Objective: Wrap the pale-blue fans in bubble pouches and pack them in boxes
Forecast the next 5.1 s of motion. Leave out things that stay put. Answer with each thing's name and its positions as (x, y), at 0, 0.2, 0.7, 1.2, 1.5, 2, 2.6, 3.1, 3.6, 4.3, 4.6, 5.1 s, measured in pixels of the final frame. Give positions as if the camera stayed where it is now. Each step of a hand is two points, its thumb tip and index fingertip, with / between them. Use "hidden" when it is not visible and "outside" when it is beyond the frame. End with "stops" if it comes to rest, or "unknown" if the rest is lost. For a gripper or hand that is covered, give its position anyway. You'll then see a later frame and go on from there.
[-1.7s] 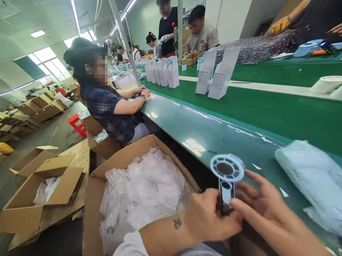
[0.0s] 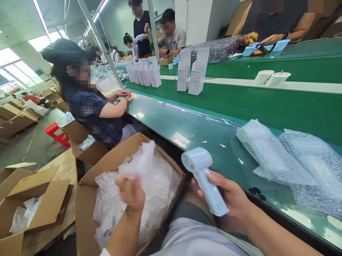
pale-blue handheld fan: (205, 179) (204, 190) (201, 196) (204, 205) (212, 209) (211, 200) (238, 227) (289, 194) (200, 109) (308, 25) (340, 41) hidden
clear bubble pouch: (139, 164) (149, 165) (164, 179) (171, 171) (175, 173) (177, 175) (224, 218) (284, 189) (198, 109) (305, 26) (341, 39) outside
open white product box: (198, 71) (198, 71) (198, 71) (198, 71) (198, 71) (198, 71) (198, 71) (198, 71) (198, 71) (288, 81) (309, 83) outside
left hand: (142, 167)/(145, 174) (159, 171)/(156, 176) (174, 177)/(169, 180) (181, 178)/(184, 181) (186, 205)/(202, 205) (203, 205)/(204, 204) (220, 217)/(218, 210) (297, 236)/(233, 136) (187, 94)/(184, 100) (278, 30)/(276, 20) (305, 32)/(337, 23) (340, 73)/(331, 79)
right hand: (205, 176)/(194, 173) (205, 187)/(193, 184) (197, 199)/(188, 191) (202, 214)/(193, 182) (205, 207)/(201, 187) (206, 187)/(211, 187) (223, 205)/(237, 220) (316, 158)/(283, 167) (229, 75)/(235, 52) (296, 82)/(297, 57) (309, 89)/(338, 61) (334, 81)/outside

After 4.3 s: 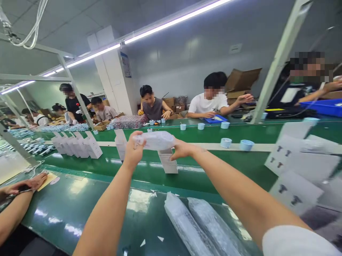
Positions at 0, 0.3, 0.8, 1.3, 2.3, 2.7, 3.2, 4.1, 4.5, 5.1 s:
pale-blue handheld fan: (156, 140) (173, 143) hidden hidden hidden hidden hidden hidden hidden hidden
clear bubble pouch: (155, 140) (173, 143) (186, 147) hidden hidden hidden hidden hidden hidden hidden
bubble-wrapped pale-blue fan: (187, 226) (187, 226) (187, 226) (168, 240) (133, 140) (156, 144) hidden hidden hidden hidden
open white product box: (169, 160) (174, 162) (177, 155) (197, 153) stops
open white product box: (121, 144) (121, 144) (121, 144) (121, 144) (152, 158) (156, 159) (152, 150) (160, 149) stops
left hand: (145, 141)/(142, 135) (159, 139)/(168, 135) (182, 163)/(181, 164) outside/(193, 242) (123, 142)/(118, 139) (154, 139)/(152, 134) (139, 174)/(139, 169) outside outside outside
right hand: (172, 161)/(165, 145) (179, 164)/(180, 148) (185, 158)/(186, 142) (170, 138)/(169, 130) (153, 160)/(150, 145) (159, 161)/(160, 146) (155, 156)/(156, 142) outside outside outside

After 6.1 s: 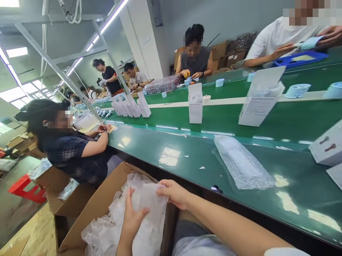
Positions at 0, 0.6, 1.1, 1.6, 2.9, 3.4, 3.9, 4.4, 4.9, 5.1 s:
clear bubble pouch: (150, 203) (144, 194) hidden hidden hidden hidden hidden hidden hidden hidden
clear bubble pouch: hidden hidden hidden hidden hidden hidden hidden (122, 229) (135, 206) hidden
left hand: (145, 204)/(134, 189) (142, 199)/(140, 198) (145, 247)/(139, 250) unknown
right hand: (155, 192)/(158, 189) (163, 201)/(163, 193) (173, 202)/(175, 198) (150, 230)/(150, 219) (134, 187)/(137, 190) (143, 194)/(142, 191) (147, 233)/(143, 235) (119, 215)/(126, 216) (135, 183)/(140, 196) (135, 220)/(146, 222)

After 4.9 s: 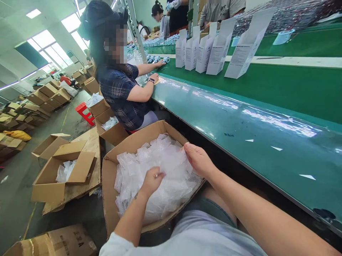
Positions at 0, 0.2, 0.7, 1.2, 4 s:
left hand: (165, 175)/(167, 175) (163, 171)/(169, 168) (162, 151)/(158, 149) (165, 160)/(164, 160) (171, 189)/(174, 189)
right hand: (185, 143)/(183, 157) (173, 174)/(182, 181) (187, 187)/(187, 190) (186, 140)/(182, 143) (166, 155)/(165, 156)

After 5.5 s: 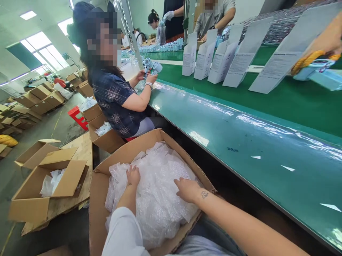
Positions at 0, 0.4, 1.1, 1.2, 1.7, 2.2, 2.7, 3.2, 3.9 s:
bubble-wrapped pale-blue fan: hidden outside outside outside outside (321, 89) outside outside outside
open white product box: (291, 51) (291, 51) (291, 51) (291, 51) (291, 51) (291, 51) (308, 56) outside outside
left hand: (138, 172)/(141, 169) (155, 164)/(156, 164) unknown
right hand: (175, 193)/(172, 182) (167, 180)/(165, 177) unknown

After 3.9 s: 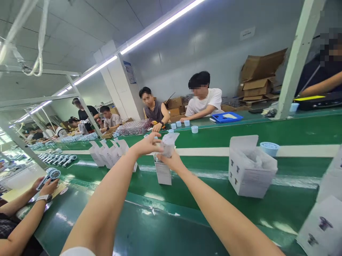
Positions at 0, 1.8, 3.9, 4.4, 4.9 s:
open white product box: (164, 169) (187, 155) stops
left hand: (164, 155)/(164, 143) outside unknown
right hand: (158, 155)/(160, 148) (161, 185)/(163, 174) unknown

